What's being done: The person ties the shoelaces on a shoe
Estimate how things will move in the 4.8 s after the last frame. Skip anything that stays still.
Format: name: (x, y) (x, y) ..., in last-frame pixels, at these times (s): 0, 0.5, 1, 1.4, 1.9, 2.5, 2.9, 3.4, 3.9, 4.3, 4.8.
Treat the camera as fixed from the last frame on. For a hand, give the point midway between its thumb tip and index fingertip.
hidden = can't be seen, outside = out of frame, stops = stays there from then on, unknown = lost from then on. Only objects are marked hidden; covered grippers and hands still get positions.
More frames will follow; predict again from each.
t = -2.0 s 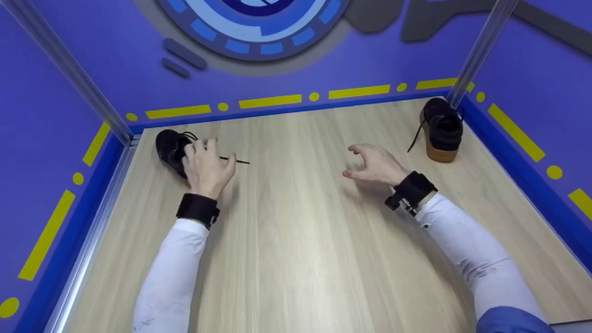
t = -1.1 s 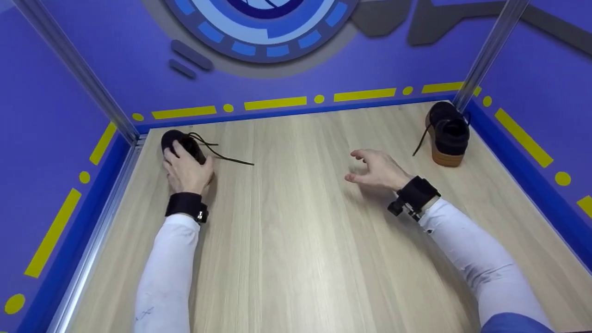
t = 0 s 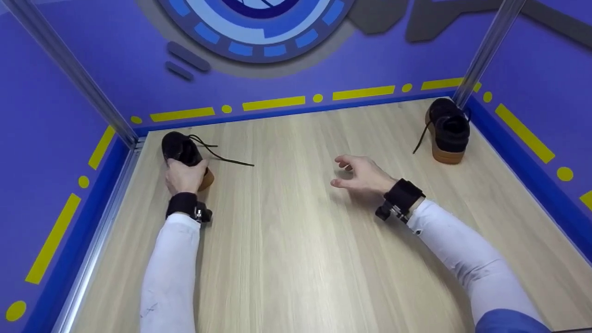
black lace-up shoe with tan sole: (187, 158) (191, 160) (203, 160) (217, 159) (230, 160) (248, 161) (257, 163) (271, 166) (280, 168) (288, 171) (298, 176)
left hand: (195, 164) (199, 167) (211, 167) (223, 163) (237, 165) (255, 168) (262, 170) (278, 172) (289, 176) (296, 178) (305, 186)
right hand: (337, 175) (326, 181) (312, 184) (302, 187) (293, 185) (288, 181) (287, 180) (287, 174) (292, 170) (299, 173) (309, 178)

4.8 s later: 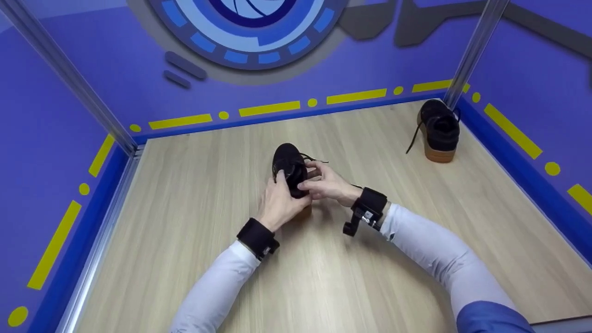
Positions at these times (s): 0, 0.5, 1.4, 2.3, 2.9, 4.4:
black lace-up shoe with tan sole: (293, 177) (297, 181) (300, 190) stops
left hand: (301, 187) (306, 193) (303, 179) (302, 167) (301, 156) (303, 150)
right hand: (305, 179) (309, 185) (311, 171) (316, 158) (317, 149) (302, 139)

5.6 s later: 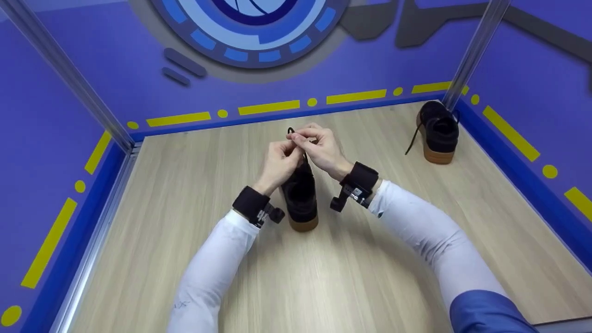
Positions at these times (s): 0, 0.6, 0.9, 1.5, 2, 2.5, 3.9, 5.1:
left hand: (307, 155) (303, 152) (303, 151) (300, 152) (303, 151) (306, 153) (308, 156) (299, 145)
right hand: (294, 140) (305, 143) (307, 149) (309, 157) (308, 161) (307, 164) (313, 169) (316, 139)

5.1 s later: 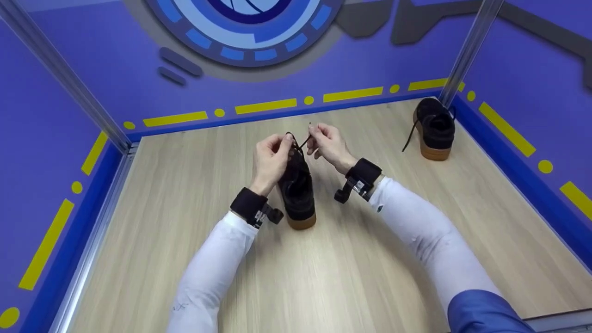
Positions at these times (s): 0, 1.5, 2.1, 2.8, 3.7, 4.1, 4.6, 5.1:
left hand: (296, 143) (272, 137) (265, 141) (256, 149) (247, 169) (247, 172) (253, 162) (295, 183)
right hand: (312, 137) (316, 131) (327, 133) (339, 135) (357, 146) (360, 149) (341, 153) (313, 173)

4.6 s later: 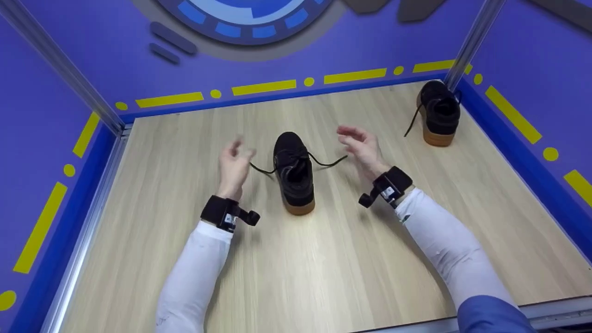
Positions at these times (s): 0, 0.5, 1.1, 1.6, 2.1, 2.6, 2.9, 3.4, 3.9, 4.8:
left hand: (250, 146) (294, 168) (286, 168) (284, 174) (293, 169) (291, 153) (292, 150) (295, 147) stops
right hand: (342, 137) (313, 158) (315, 161) (314, 165) (314, 166) (314, 166) (314, 166) (314, 168) (317, 168) (315, 151)

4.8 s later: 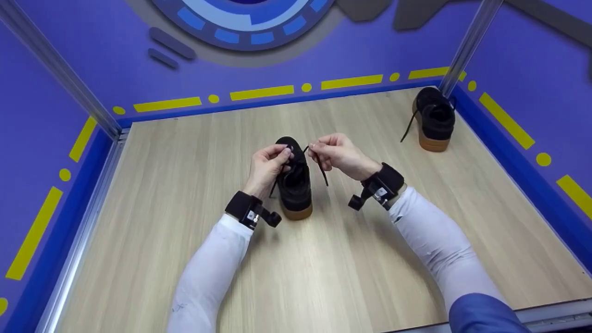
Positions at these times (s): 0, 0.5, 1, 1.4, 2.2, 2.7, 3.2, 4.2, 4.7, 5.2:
left hand: (294, 154) (297, 155) (300, 157) (299, 159) (295, 154) (296, 156) (291, 154) (286, 160) (288, 157) (284, 161)
right hand: (313, 156) (300, 127) (264, 124) (248, 145) (290, 150) (292, 154) stops

